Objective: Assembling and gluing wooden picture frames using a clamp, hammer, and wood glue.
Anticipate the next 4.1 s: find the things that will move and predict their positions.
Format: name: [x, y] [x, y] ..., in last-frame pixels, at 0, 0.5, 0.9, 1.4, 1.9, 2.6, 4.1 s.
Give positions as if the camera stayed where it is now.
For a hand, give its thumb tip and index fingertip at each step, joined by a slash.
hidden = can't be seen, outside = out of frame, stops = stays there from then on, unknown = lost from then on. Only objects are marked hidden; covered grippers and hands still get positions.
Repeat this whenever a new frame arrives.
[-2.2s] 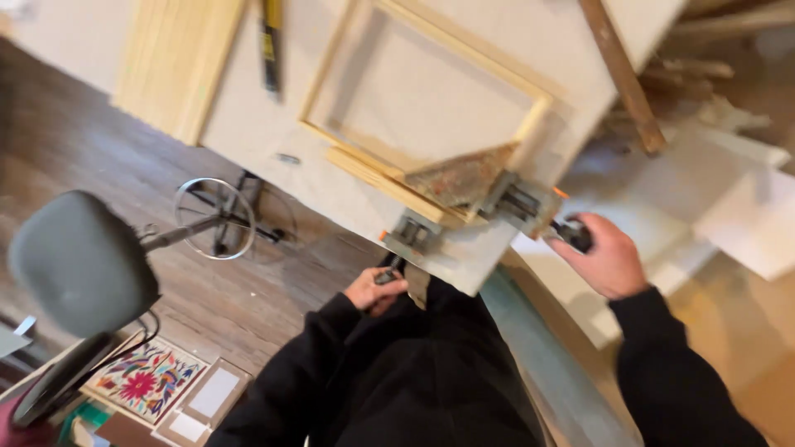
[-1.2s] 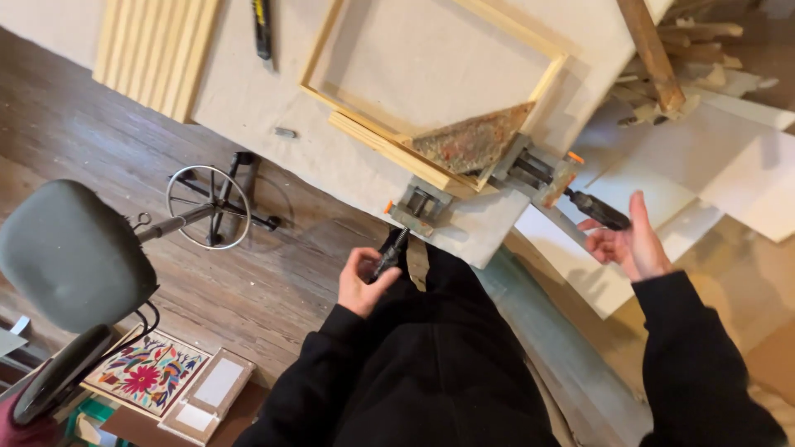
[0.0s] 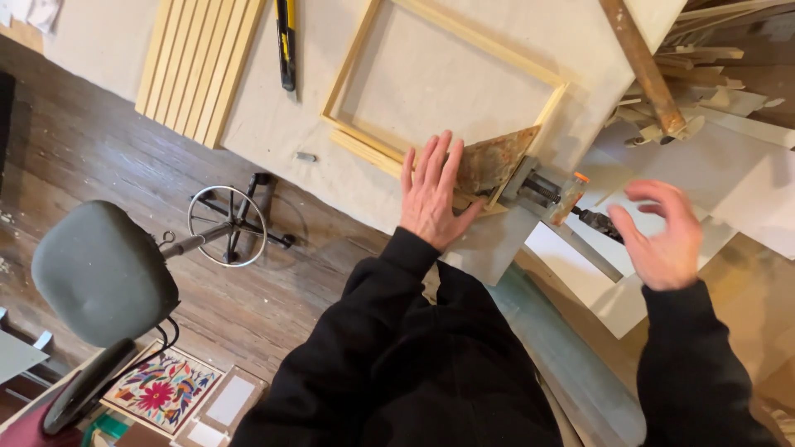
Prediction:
rectangular wooden picture frame: [445, 97] [445, 97] [463, 98] [416, 69] [124, 330] outside outside
rusty triangular plate: [494, 159] [480, 128] [481, 84] stops
left hand: [477, 199]/[454, 138] [462, 173]/[452, 110] [429, 173]/[418, 148] [353, 122]/[371, 73] [141, 271]/[52, 265] [62, 410]/outside [122, 397]/outside
right hand: [611, 210]/[634, 192] [566, 110]/[582, 82] [586, 83]/[579, 78] [647, 46]/[627, 73] [276, 358]/[322, 298] outside outside/[158, 285]

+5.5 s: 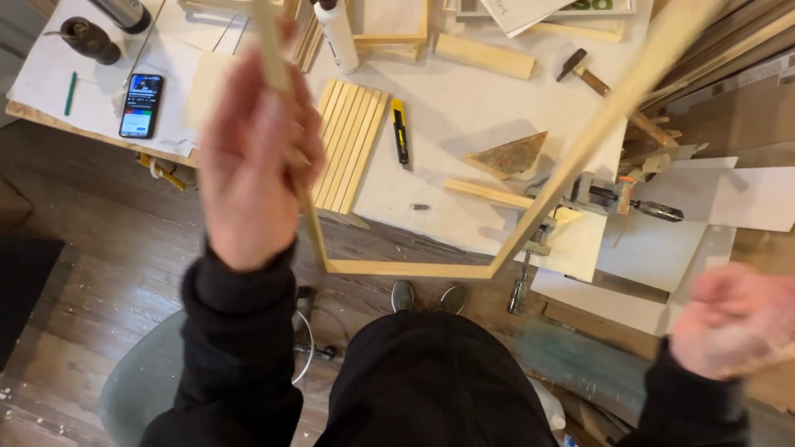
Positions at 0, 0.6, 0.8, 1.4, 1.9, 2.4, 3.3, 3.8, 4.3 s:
rectangular wooden picture frame: [460, 118] [397, 104] [405, 89] outside outside [403, 37] [383, 57] stops
yellow and black utility knife: [400, 130] [400, 130] [400, 130] [400, 130] [400, 130] [400, 130] [400, 130] [401, 144] [543, 217]
left hand: [291, 111]/[290, 44] [212, 14]/outside [224, 9]/outside outside outside [368, 33]/[365, 19] [356, 112]/[309, 77] [374, 177]/[391, 176] [502, 251]/[501, 240]
right hand: [776, 300]/[726, 325] [583, 272]/[548, 262] [517, 245]/[514, 222] [513, 144]/[507, 113] [457, 29]/[445, 27] [434, 97]/[432, 98] [454, 245]/[457, 242] [479, 272]/[476, 281] [561, 302]/[560, 306]

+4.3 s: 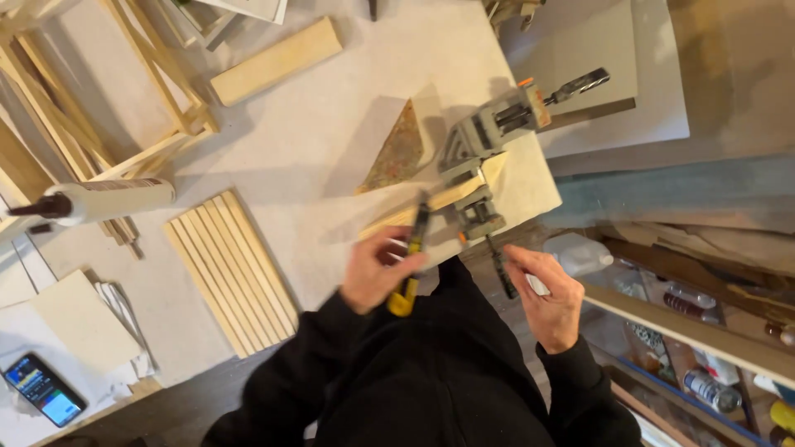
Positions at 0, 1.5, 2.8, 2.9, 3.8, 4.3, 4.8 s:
yellow and black utility knife: [411, 257] [584, 199] [589, 202] [602, 190] [597, 199] [643, 188] [545, 308]
left hand: [420, 256]/[414, 234] [510, 191]/[513, 164] [510, 192]/[512, 166] [510, 193]/[513, 165] [506, 200]/[511, 168] [537, 219]/[519, 179] [463, 326]/[465, 321]
right hand: [515, 264]/[516, 271] [554, 173]/[551, 160] [556, 173]/[556, 160] [557, 177]/[553, 163] [554, 177]/[549, 167] [588, 192]/[590, 183] [505, 308]/[502, 293]

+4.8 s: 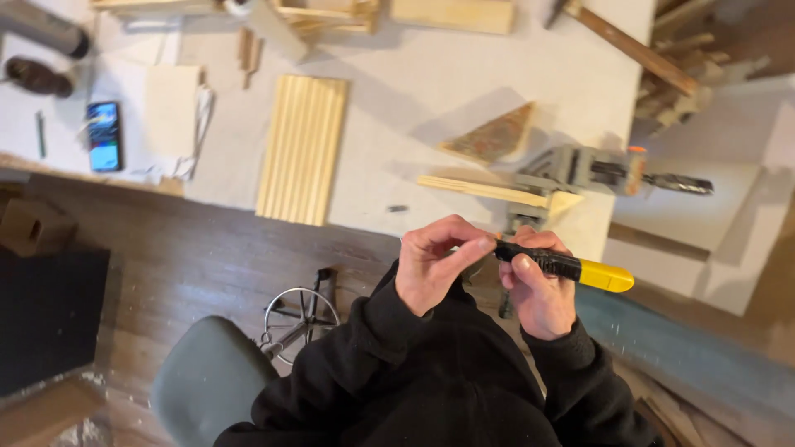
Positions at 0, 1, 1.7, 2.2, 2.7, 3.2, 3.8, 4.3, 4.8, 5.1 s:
yellow and black utility knife: [562, 264] [392, 94] [382, 35] stops
white glue bottle with brown nozzle: [273, 27] [273, 27] [273, 27] [273, 27] [258, 32] outside [261, 4] outside [353, 78] [224, 64]
L-shaped wooden frame half: [272, 145] [272, 145] [292, 147] [179, 196] [93, 257] [123, 259] [105, 251] [100, 258] [79, 261] [68, 271]
left hand: [486, 248]/[488, 247] [249, 266]/[263, 276] [297, 162]/[288, 158] [189, 210]/[182, 194] [108, 233]/[102, 230] [193, 216]/[176, 206] [190, 217]/[177, 204] [184, 216]/[174, 206] [169, 214]/[160, 204] [159, 207]/[153, 197]
right hand: [521, 261]/[523, 254] [406, 117]/[429, 112] [391, 59]/[397, 55] [352, 35]/[352, 51] [281, 21]/[239, 33] outside outside outside [388, 77]/[362, 88] [279, 127]/[283, 132]

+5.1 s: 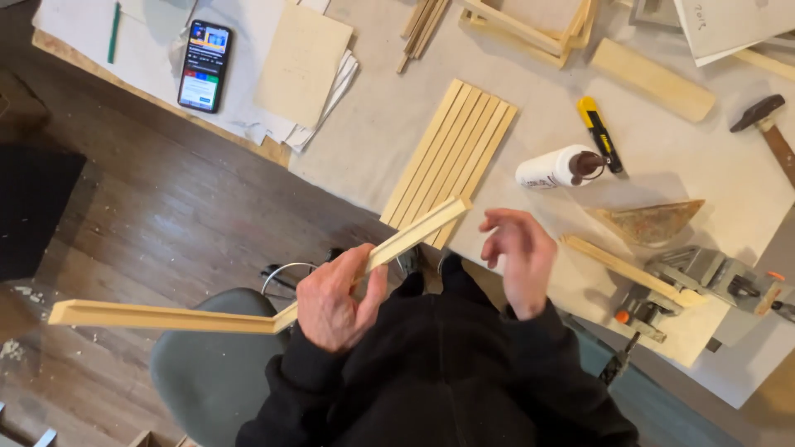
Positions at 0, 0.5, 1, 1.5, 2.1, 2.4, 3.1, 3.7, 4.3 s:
white glue bottle with brown nozzle: [556, 169] [556, 169] [556, 169] [556, 169] [556, 169] [556, 169] [556, 169] [712, 163] [654, 170]
L-shaped wooden frame half: [288, 317] [286, 332] [282, 327] [287, 326] [292, 321] [297, 325] [296, 320] [296, 306] [293, 295]
left hand: [382, 261]/[375, 244] [385, 272]/[379, 254] [381, 274]/[370, 252] [383, 270]/[371, 247] [388, 269]/[377, 246] [391, 272]/[383, 250] [386, 275]/[380, 255] [391, 278]/[386, 258] [397, 278]/[388, 255]
right hand: [516, 211]/[497, 203] [479, 216]/[493, 207] [486, 208]/[478, 192] [485, 210]/[479, 191] [491, 215]/[484, 216] [486, 223]/[480, 222] [570, 200]/[513, 181] [699, 175]/[689, 141] [728, 173]/[734, 119]

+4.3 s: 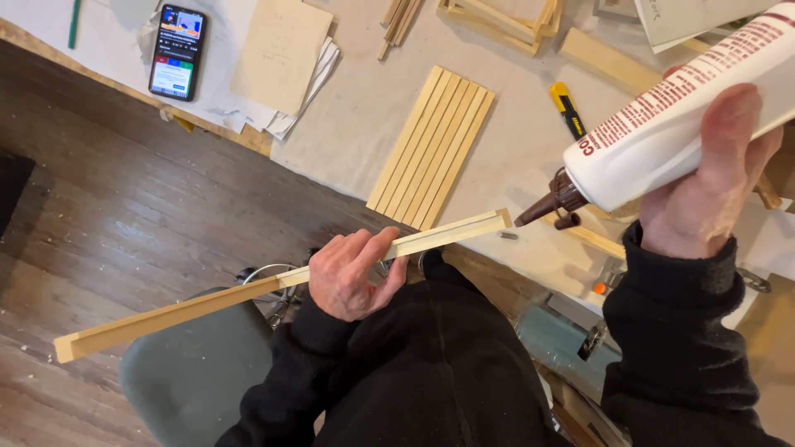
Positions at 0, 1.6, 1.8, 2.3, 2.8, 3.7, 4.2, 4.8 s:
white glue bottle with brown nozzle: [677, 114] [642, 137] [651, 124] [644, 127] [643, 129] [415, 167] [328, 164] [334, 163]
L-shaped wooden frame half: [296, 277] [281, 281] [284, 280] [283, 277] [282, 277] [361, 252] stops
left hand: [401, 254]/[392, 231] [387, 252]/[378, 231] [392, 255]/[384, 234] [395, 259]/[386, 235] [396, 261]/[387, 236] [451, 231]/[440, 220] [465, 237]/[447, 226] [464, 239]/[447, 227]
right hand: [728, 124]/[724, 78] [779, 127]/[697, 75] [753, 136]/[697, 89] [738, 135]/[704, 85] [735, 133]/[703, 74] [537, 135]/[501, 85] [429, 136]/[418, 95] [434, 139]/[425, 99]

